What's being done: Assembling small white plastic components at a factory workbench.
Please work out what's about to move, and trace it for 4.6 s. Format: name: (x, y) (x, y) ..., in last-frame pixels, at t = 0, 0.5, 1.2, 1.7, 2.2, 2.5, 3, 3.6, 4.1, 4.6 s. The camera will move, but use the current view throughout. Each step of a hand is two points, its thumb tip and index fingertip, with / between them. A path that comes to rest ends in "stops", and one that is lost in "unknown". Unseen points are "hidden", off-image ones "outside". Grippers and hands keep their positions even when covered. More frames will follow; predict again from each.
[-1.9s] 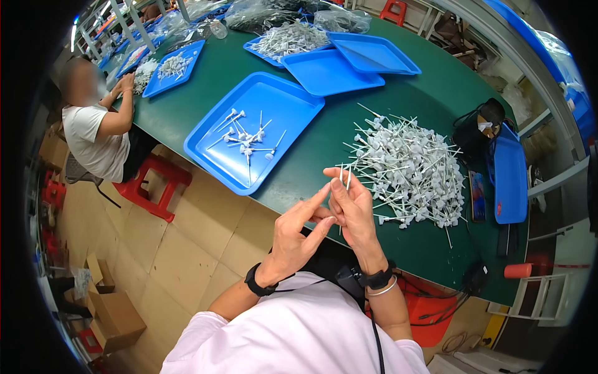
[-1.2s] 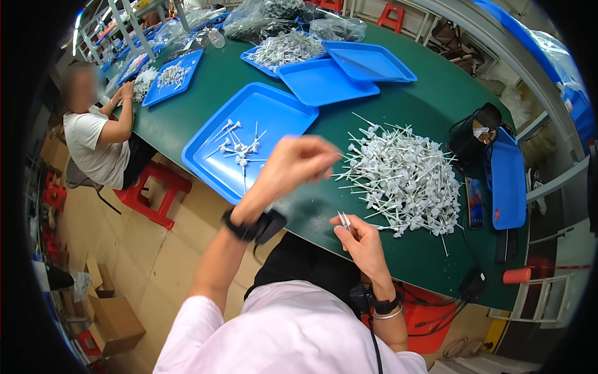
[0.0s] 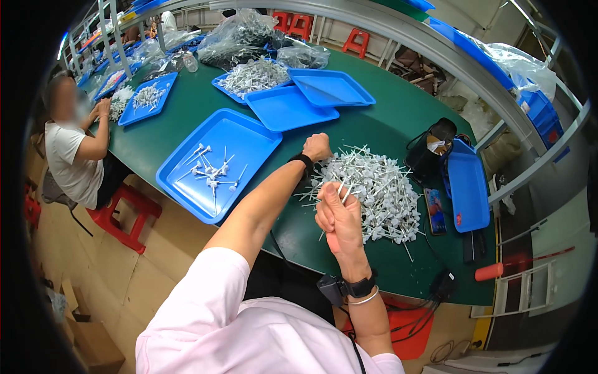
white-tipped metal tweezers: (342, 195) (348, 236) (299, 217) (294, 198) (307, 203) (302, 234) (302, 235) (303, 231) (298, 208) (301, 226)
white plastic component with thin stem: (333, 155) (324, 157) (259, 224) (258, 233) (267, 227) (280, 231) (283, 232) (274, 228) (289, 252) (272, 227)
left hand: (331, 158)/(324, 149) (319, 164)/(317, 162) (258, 232)/(262, 223) (274, 237)/(271, 208) (280, 233)/(272, 209) (285, 238)/(275, 194) (286, 240)/(276, 202) (272, 233)/(280, 228) (286, 258)/(288, 246) (270, 235)/(273, 224)
right hand: (330, 186)/(319, 199) (339, 231)/(330, 237) (297, 221)/(292, 218) (278, 196)/(274, 193) (294, 201)/(290, 196) (282, 247)/(283, 226) (283, 240)/(284, 228) (286, 233)/(287, 222) (294, 203)/(278, 201) (294, 227)/(292, 222)

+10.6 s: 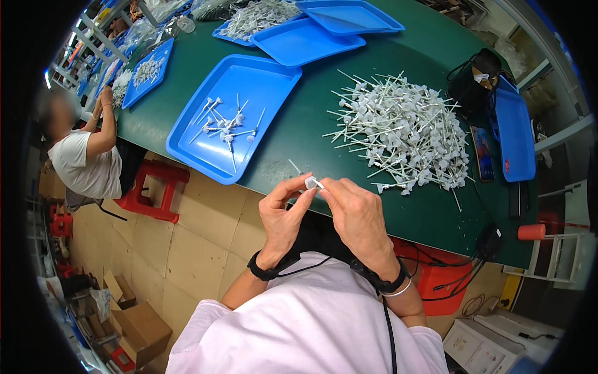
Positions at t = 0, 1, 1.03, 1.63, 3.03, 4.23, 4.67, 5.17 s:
white-tipped metal tweezers: (320, 186) (321, 187) (321, 187) (330, 194) (367, 200) (333, 185) stops
white plastic component with thin stem: (309, 181) (309, 183) (309, 183) (306, 179) (251, 135) stops
white plastic component with thin stem: hidden hidden hidden hidden (325, 127) (324, 179) stops
left hand: (312, 191)/(308, 175) (310, 192)/(309, 175) (310, 192)/(308, 175) (305, 181)/(307, 172) (318, 142)/(310, 144) (323, 188)/(322, 176) stops
right hand: (325, 191)/(326, 186) (327, 189)/(330, 195) (326, 189)/(330, 196) (335, 197)/(338, 203) (371, 202)/(365, 199) (336, 192)/(340, 184) (343, 196)/(340, 185) (341, 194)/(339, 186)

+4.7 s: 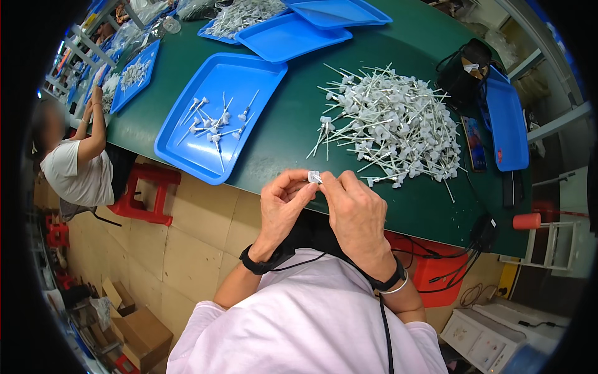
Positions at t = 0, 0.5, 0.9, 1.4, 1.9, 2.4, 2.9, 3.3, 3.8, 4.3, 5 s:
right hand: (332, 192)/(328, 180) (329, 190)/(327, 182) (326, 188)/(325, 179) (326, 189)/(325, 180) (326, 187)/(329, 185) (324, 183)/(325, 194) (324, 183)/(329, 180) (321, 186)/(329, 183) (323, 186)/(330, 185) (324, 182)/(325, 190) (334, 185)/(333, 191)

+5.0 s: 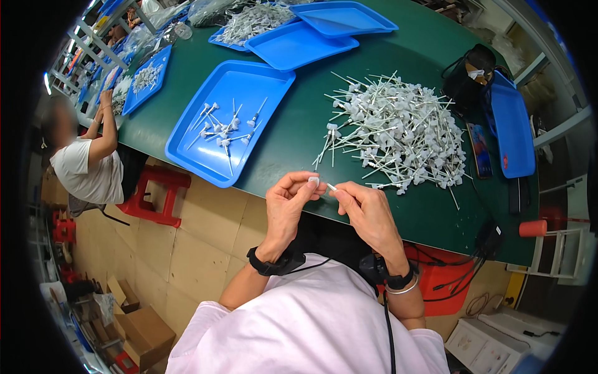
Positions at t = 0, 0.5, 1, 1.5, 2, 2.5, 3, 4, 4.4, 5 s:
white-tipped metal tweezers: (334, 189) (332, 190) (334, 195) (350, 193) (372, 187) (328, 186) stops
white plastic component with thin stem: (314, 181) (316, 176) (304, 177) (267, 126) (234, 80) stops
white plastic component with thin stem: (333, 132) (333, 132) (333, 132) (333, 132) (340, 131) (320, 181) (317, 180) stops
left hand: (312, 181)/(315, 175) (310, 176)/(315, 170) (294, 171)/(299, 167) (305, 140)/(300, 134) (335, 139)/(327, 138) (319, 192)/(319, 179) (317, 189)/(316, 177) (316, 188)/(315, 174) stops
right hand: (338, 190)/(338, 196) (336, 193)/(335, 195) (337, 197)/(335, 198) (354, 195)/(348, 196) (368, 196)/(366, 186) (334, 196)/(333, 183) (332, 196)/(330, 179) (332, 195)/(329, 179) (333, 195)/(328, 181) (331, 187)/(324, 201)

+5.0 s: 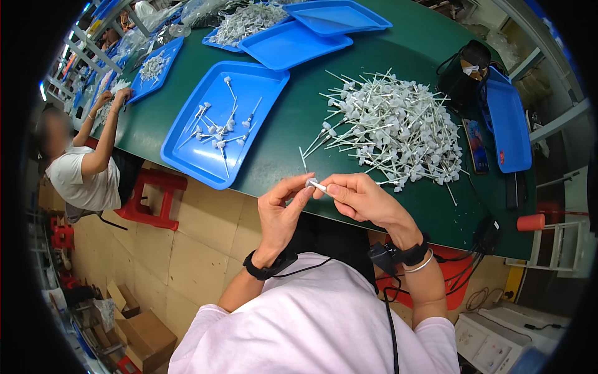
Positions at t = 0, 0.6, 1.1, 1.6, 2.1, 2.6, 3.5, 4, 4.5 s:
white-tipped metal tweezers: (321, 188) (319, 184) (319, 185) (321, 188) (322, 190) (327, 196) (332, 192) (356, 200) (353, 204)
left hand: (311, 191)/(309, 174) (308, 186)/(305, 173) (308, 188)/(304, 173) (308, 187)/(307, 174) (307, 187)/(306, 173) (305, 181)/(306, 173) (301, 175)/(306, 169) (242, 143)/(234, 127) (312, 130)/(308, 129)
right hand: (328, 187)/(320, 200) (325, 191)/(328, 186) (325, 192)/(329, 188) (326, 189)/(317, 193) (328, 188)/(314, 198) (335, 193)/(318, 204) (337, 195)/(328, 195) (358, 202)/(348, 200) (359, 209)/(352, 203)

